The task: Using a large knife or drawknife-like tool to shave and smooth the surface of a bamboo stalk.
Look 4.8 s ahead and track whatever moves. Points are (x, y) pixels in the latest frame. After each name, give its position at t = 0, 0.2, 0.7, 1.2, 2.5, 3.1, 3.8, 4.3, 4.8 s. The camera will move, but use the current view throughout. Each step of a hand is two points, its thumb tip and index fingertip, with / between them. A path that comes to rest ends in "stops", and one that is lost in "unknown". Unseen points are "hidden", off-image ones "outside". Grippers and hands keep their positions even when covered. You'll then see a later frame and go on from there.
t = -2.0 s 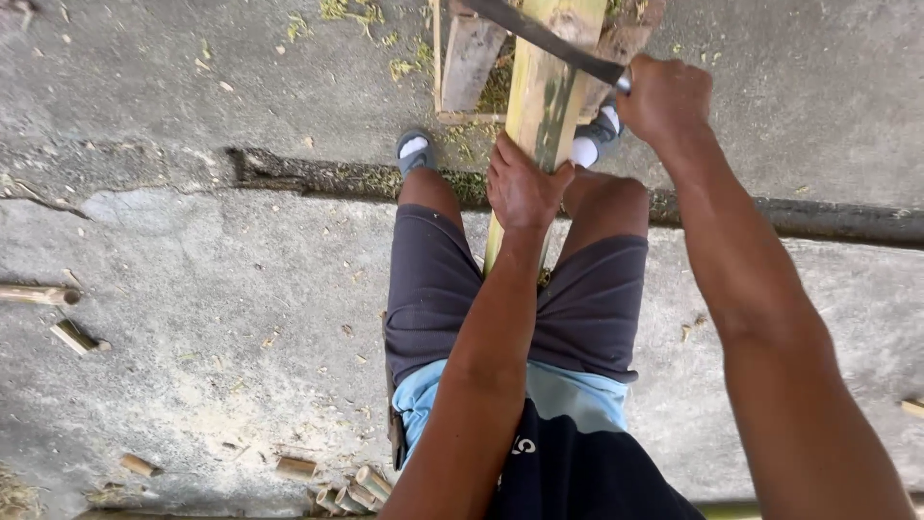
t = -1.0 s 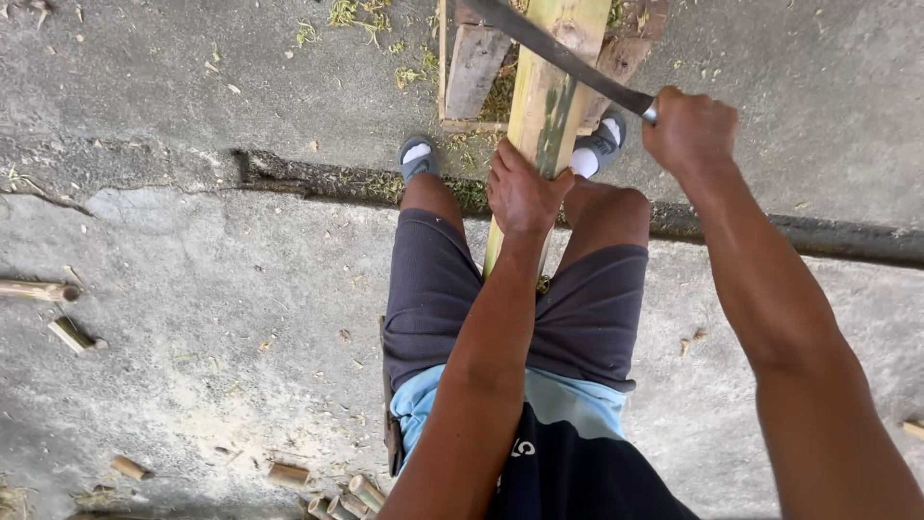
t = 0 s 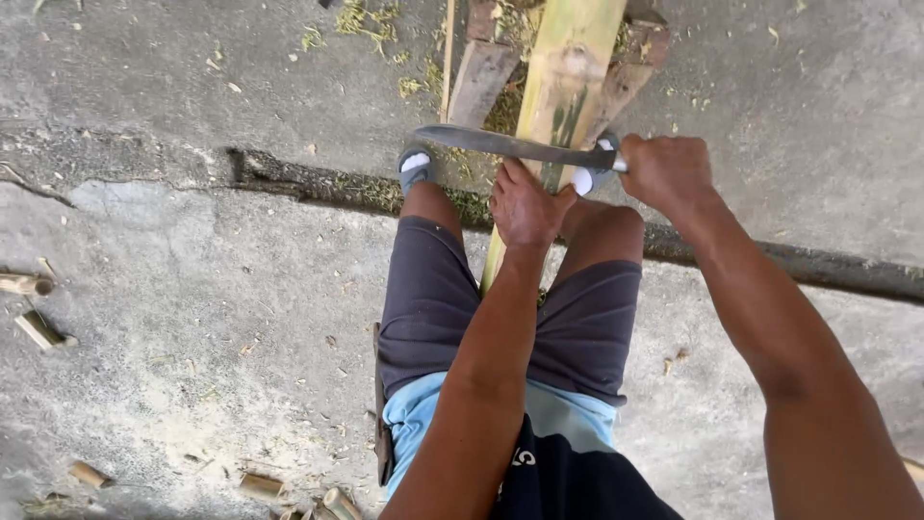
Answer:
dark-bladed machete: (546, 152) (595, 60) (568, 96) (668, 20) (571, 42) (581, 39) (567, 59) (563, 71) (574, 105)
left hand: (575, 188)/(505, 152) (576, 188)/(504, 151) (577, 189)/(506, 150) (574, 186)/(504, 148) (570, 188)/(499, 150) (570, 189)/(499, 151) (570, 187)/(500, 148) (575, 185)/(504, 146) (517, 79)/(486, 37)
right hand: (636, 161)/(645, 150) (653, 130)/(665, 131) (642, 140)/(648, 135) (682, 93)/(704, 89) (619, 90)/(641, 97) (616, 91)/(637, 99) (595, 133)/(616, 119) (633, 156)/(648, 134) (663, 113)/(662, 108)

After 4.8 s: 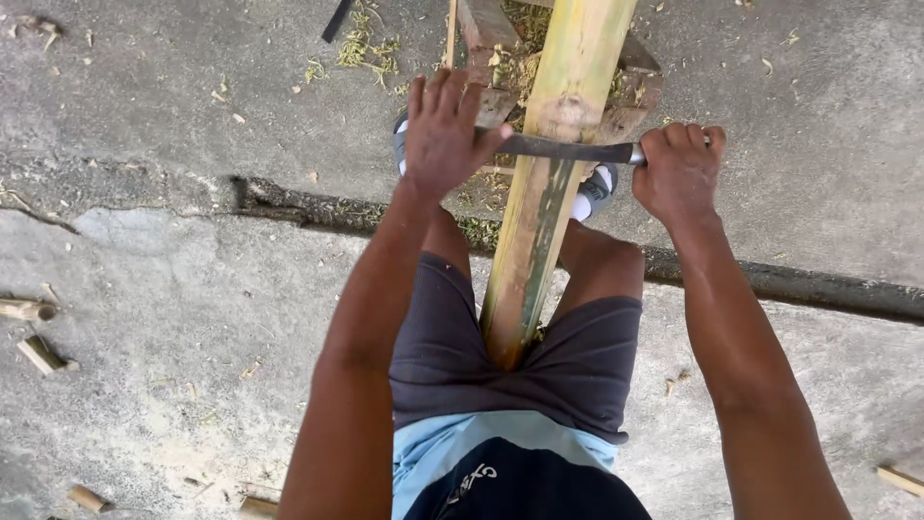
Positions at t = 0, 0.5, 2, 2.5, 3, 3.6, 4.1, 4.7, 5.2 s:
dark-bladed machete: (563, 150) (568, 131) (563, 147) (558, 146) (550, 192) (560, 132) (576, 124) (573, 180) (578, 140)
left hand: (508, 127)/(478, 85) (490, 90)/(470, 114) (486, 96)/(470, 118) (489, 100)/(473, 117) (485, 126)/(468, 145) (483, 100)/(473, 111) (489, 118)/(482, 124) (496, 148)/(483, 162) (486, 123)/(479, 138)
right hand: (651, 158)/(650, 155) (642, 129)/(659, 157) (624, 147)/(649, 168) (627, 169)/(640, 180) (624, 189)/(641, 206) (632, 144)/(647, 153) (650, 148)/(663, 135) (655, 173)/(678, 175) (653, 161)/(668, 160)

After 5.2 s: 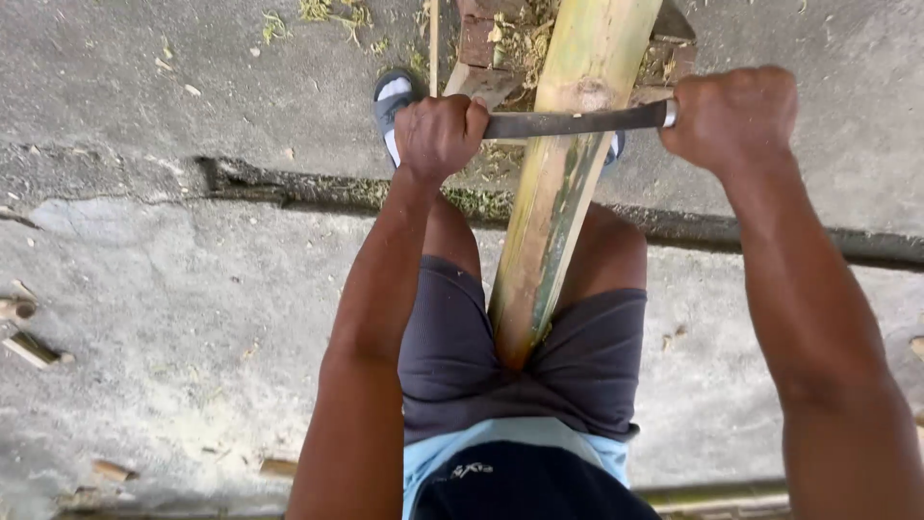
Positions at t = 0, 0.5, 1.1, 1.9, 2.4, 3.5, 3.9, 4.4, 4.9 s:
dark-bladed machete: (580, 123) (574, 173) (581, 159) (569, 160) (566, 109) (564, 121) (560, 150) (560, 143) (560, 116)
left hand: (471, 111)/(463, 129) (479, 132)/(465, 152) (483, 112)/(470, 126) (473, 97)/(457, 119) (473, 78)/(453, 99) (490, 71)/(454, 81) (481, 87)/(454, 106) (476, 100)/(447, 120) (476, 91)/(450, 102)
right hand: (666, 141)/(684, 138) (669, 159)/(693, 162) (674, 151)/(698, 156) (651, 154)/(675, 166) (642, 151)/(665, 155) (634, 148)/(667, 155) (636, 171)/(658, 169) (625, 182)/(654, 179) (630, 149)/(658, 149)

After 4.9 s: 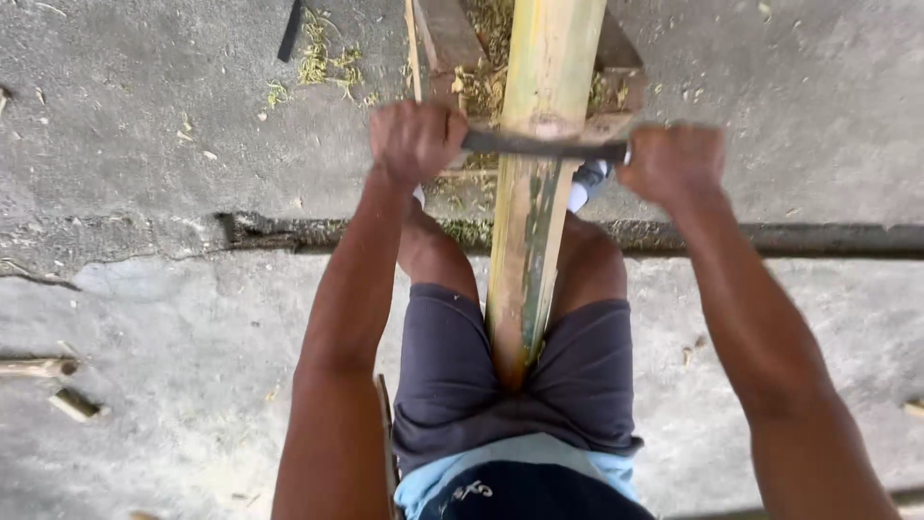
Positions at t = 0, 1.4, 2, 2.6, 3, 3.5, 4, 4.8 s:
dark-bladed machete: (547, 147) (561, 192) (559, 169) (546, 176) (553, 184) (548, 181) (543, 156) (523, 178)
left hand: (466, 131)/(443, 143) (469, 161)/(449, 179) (460, 142)/(449, 162) (459, 145)/(449, 154) (459, 152)/(449, 161) (455, 144)/(444, 154) (445, 132)/(431, 157) (451, 120)/(420, 146)
right hand: (620, 172)/(648, 170) (650, 184)/(680, 178) (646, 166)/(674, 173) (639, 184)/(657, 180) (638, 180)/(657, 177) (628, 182)/(651, 183) (609, 187)/(641, 190) (588, 180)/(602, 188)

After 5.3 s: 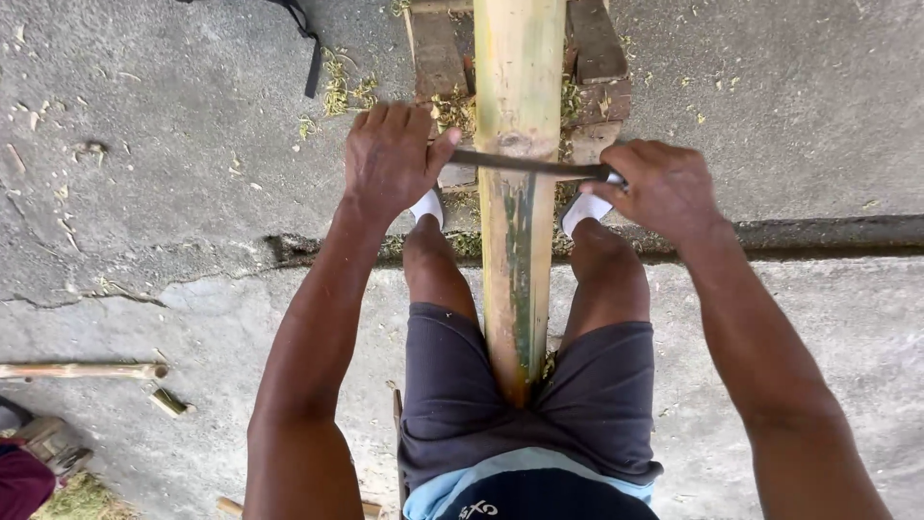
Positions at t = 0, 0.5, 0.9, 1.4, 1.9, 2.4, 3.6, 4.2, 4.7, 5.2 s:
dark-bladed machete: (524, 165) (520, 13) (534, 72) (535, 62) (538, 65) (544, 93) (543, 84) (543, 118) (530, 79) (543, 92)
left hand: (449, 134)/(417, 146) (464, 40)/(428, 17) (483, 84)/(448, 70) (488, 83)/(446, 74) (486, 86)/(457, 71) (492, 103)/(457, 97) (502, 106)/(455, 95) (505, 115)/(455, 104) (489, 86)/(437, 71) (509, 93)/(458, 64)
right hand: (584, 187)/(609, 168) (581, 39)/(624, 43) (592, 96)/(647, 103) (596, 83)/(653, 85) (602, 96)/(668, 105) (593, 102)/(652, 109) (603, 110)/(651, 125) (598, 148)/(637, 160) (586, 106)/(632, 126) (590, 119)/(630, 135)

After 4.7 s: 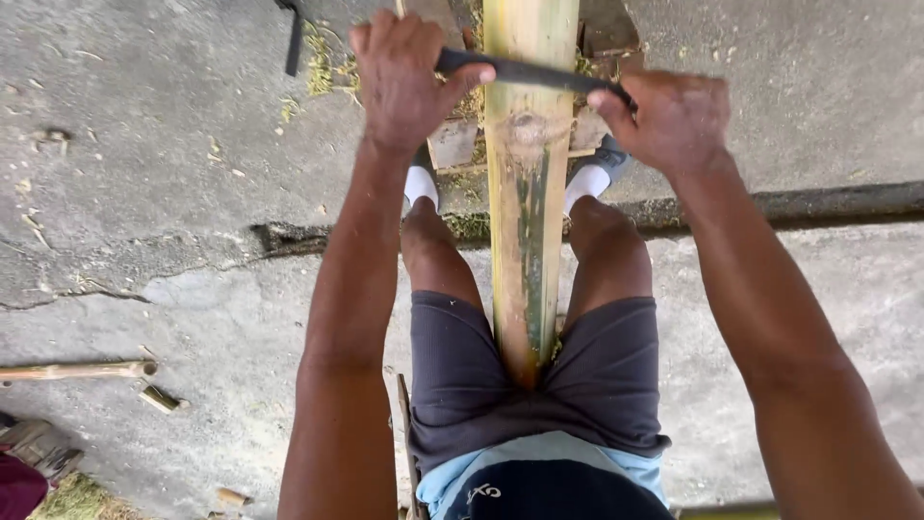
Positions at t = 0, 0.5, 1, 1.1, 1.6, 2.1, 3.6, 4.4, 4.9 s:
dark-bladed machete: (534, 75) (548, 89) (549, 120) (546, 108) (560, 176) (557, 130) (557, 173) (556, 156) (552, 195)
left hand: (494, 84)/(438, 69) (514, 90)/(460, 61) (516, 121)/(462, 95) (512, 113)/(458, 92) (474, 165)/(463, 157) (472, 117)/(460, 117) (487, 167)/(465, 167) (488, 172)/(467, 175) (487, 190)/(464, 200)
right hand: (592, 102)/(639, 122) (596, 115)/(636, 131) (598, 145)/(633, 151) (597, 132)/(636, 142) (623, 168)/(647, 173) (626, 120)/(641, 134) (628, 161)/(638, 172) (613, 153)/(630, 157) (609, 173)/(624, 192)

